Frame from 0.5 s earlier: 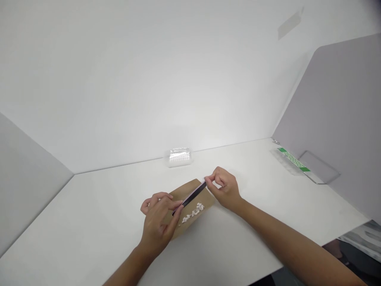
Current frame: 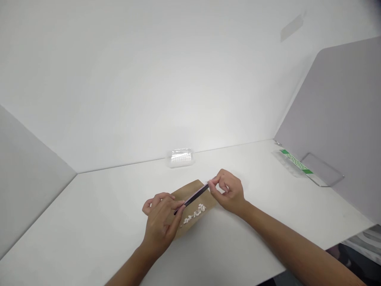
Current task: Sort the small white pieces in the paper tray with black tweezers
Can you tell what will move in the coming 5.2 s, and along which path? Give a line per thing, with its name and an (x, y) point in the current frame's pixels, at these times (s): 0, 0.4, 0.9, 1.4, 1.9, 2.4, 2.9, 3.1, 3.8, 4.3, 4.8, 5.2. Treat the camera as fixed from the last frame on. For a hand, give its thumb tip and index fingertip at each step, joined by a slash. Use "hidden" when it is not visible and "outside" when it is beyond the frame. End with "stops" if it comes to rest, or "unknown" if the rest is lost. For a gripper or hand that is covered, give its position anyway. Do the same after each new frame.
right hand: (211, 184)/(228, 193) (204, 195)/(219, 204) (205, 193)/(220, 202) (204, 193)/(216, 202) (203, 196)/(214, 205) (202, 199)/(208, 208) (202, 198)/(204, 205) (202, 199)/(202, 206) (204, 194)/(201, 196) (205, 193)/(207, 197) stops

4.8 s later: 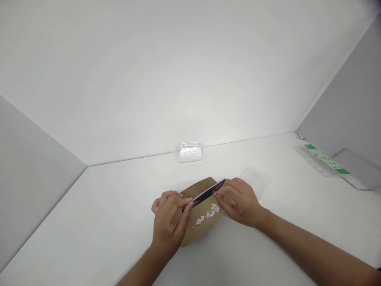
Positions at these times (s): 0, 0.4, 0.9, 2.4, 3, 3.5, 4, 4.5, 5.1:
black nail file: (204, 195) (204, 194) (204, 193) (204, 195) (205, 195) (207, 196) (210, 202) (209, 207) (209, 206)
left hand: (188, 204)/(191, 203) (187, 201)/(190, 203) (188, 203)/(191, 204) (190, 204)/(192, 205) (192, 204)/(193, 206) (194, 205)/(195, 207) (198, 208)/(197, 210) stops
right hand: (221, 193)/(222, 198) (220, 192)/(225, 198) (221, 189)/(226, 190) (221, 187)/(227, 191) (217, 194)/(224, 200) (222, 189)/(229, 194) (225, 188)/(234, 193) (222, 207)/(232, 214) (226, 205)/(231, 210)

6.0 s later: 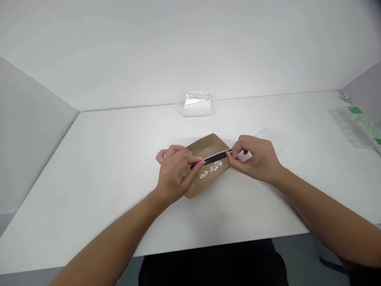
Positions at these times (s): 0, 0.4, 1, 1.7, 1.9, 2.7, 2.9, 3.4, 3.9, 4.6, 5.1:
black nail file: (214, 158) (215, 159) (215, 160) (214, 155) (213, 152) stops
left hand: (201, 162)/(201, 164) (201, 163)/(201, 165) (200, 162)/(200, 165) (197, 158)/(197, 161) (197, 158)/(196, 161) (194, 159)/(195, 160) (193, 159)/(195, 159) (194, 160)/(196, 161) stops
right hand: (231, 154)/(237, 158) (232, 152)/(238, 157) (233, 151)/(241, 156) (231, 156)/(241, 163) (234, 149)/(241, 156) (232, 146)/(238, 152) (233, 145)/(239, 151) (229, 149)/(235, 157) (223, 154)/(231, 162) (220, 154)/(230, 163) (227, 147)/(236, 155)

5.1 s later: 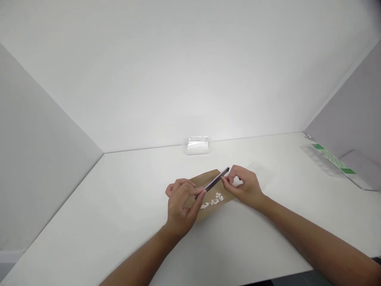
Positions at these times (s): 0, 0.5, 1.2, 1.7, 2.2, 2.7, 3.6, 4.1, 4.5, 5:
black nail file: (213, 183) (213, 183) (212, 186) (212, 184) (214, 183) (211, 183) (211, 183) (213, 182) (213, 183) (215, 191)

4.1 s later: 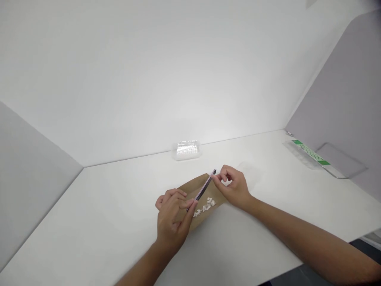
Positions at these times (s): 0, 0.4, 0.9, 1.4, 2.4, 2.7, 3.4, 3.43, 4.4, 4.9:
black nail file: (203, 189) (204, 190) (206, 199) (208, 197) (208, 198) (209, 199) (205, 200) (204, 201) (208, 200) (210, 198)
left hand: (192, 204)/(193, 209) (193, 204)/(194, 208) (194, 204)/(196, 208) (190, 201)/(190, 202) (190, 201)/(190, 203) (190, 200)/(189, 202) (195, 204)/(194, 207) (195, 204)/(194, 207) (200, 207)/(198, 210) (196, 209)/(197, 221)
right hand: (213, 180)/(227, 186) (213, 183)/(227, 189) (217, 180)/(227, 187) (238, 156)/(240, 154) (239, 151)/(237, 150) (226, 168)/(226, 167) (218, 198)/(216, 201) (217, 199)/(216, 202) (218, 203)/(218, 205) (219, 200)/(215, 203)

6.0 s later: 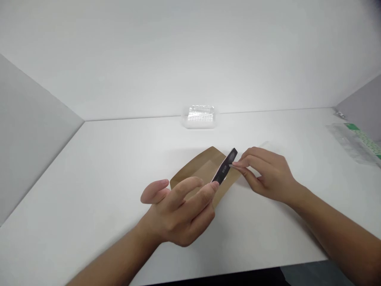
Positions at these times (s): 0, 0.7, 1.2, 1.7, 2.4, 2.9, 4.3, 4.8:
black nail file: (223, 171) (225, 169) (224, 167) (219, 169) (212, 184) (210, 177) stops
left hand: (196, 198)/(198, 214) (198, 197)/(195, 217) (198, 197)/(196, 215) (203, 192)/(199, 212) (201, 185)/(209, 182) (201, 178)/(204, 175) (200, 179)/(207, 173) (199, 178)/(204, 171)
right hand: (239, 166)/(239, 169) (239, 163)/(238, 165) (237, 165)/(235, 167) (233, 172)/(231, 172) (233, 178)/(231, 180) (230, 180)/(228, 180) (229, 181)/(229, 182) (229, 181)/(235, 184)

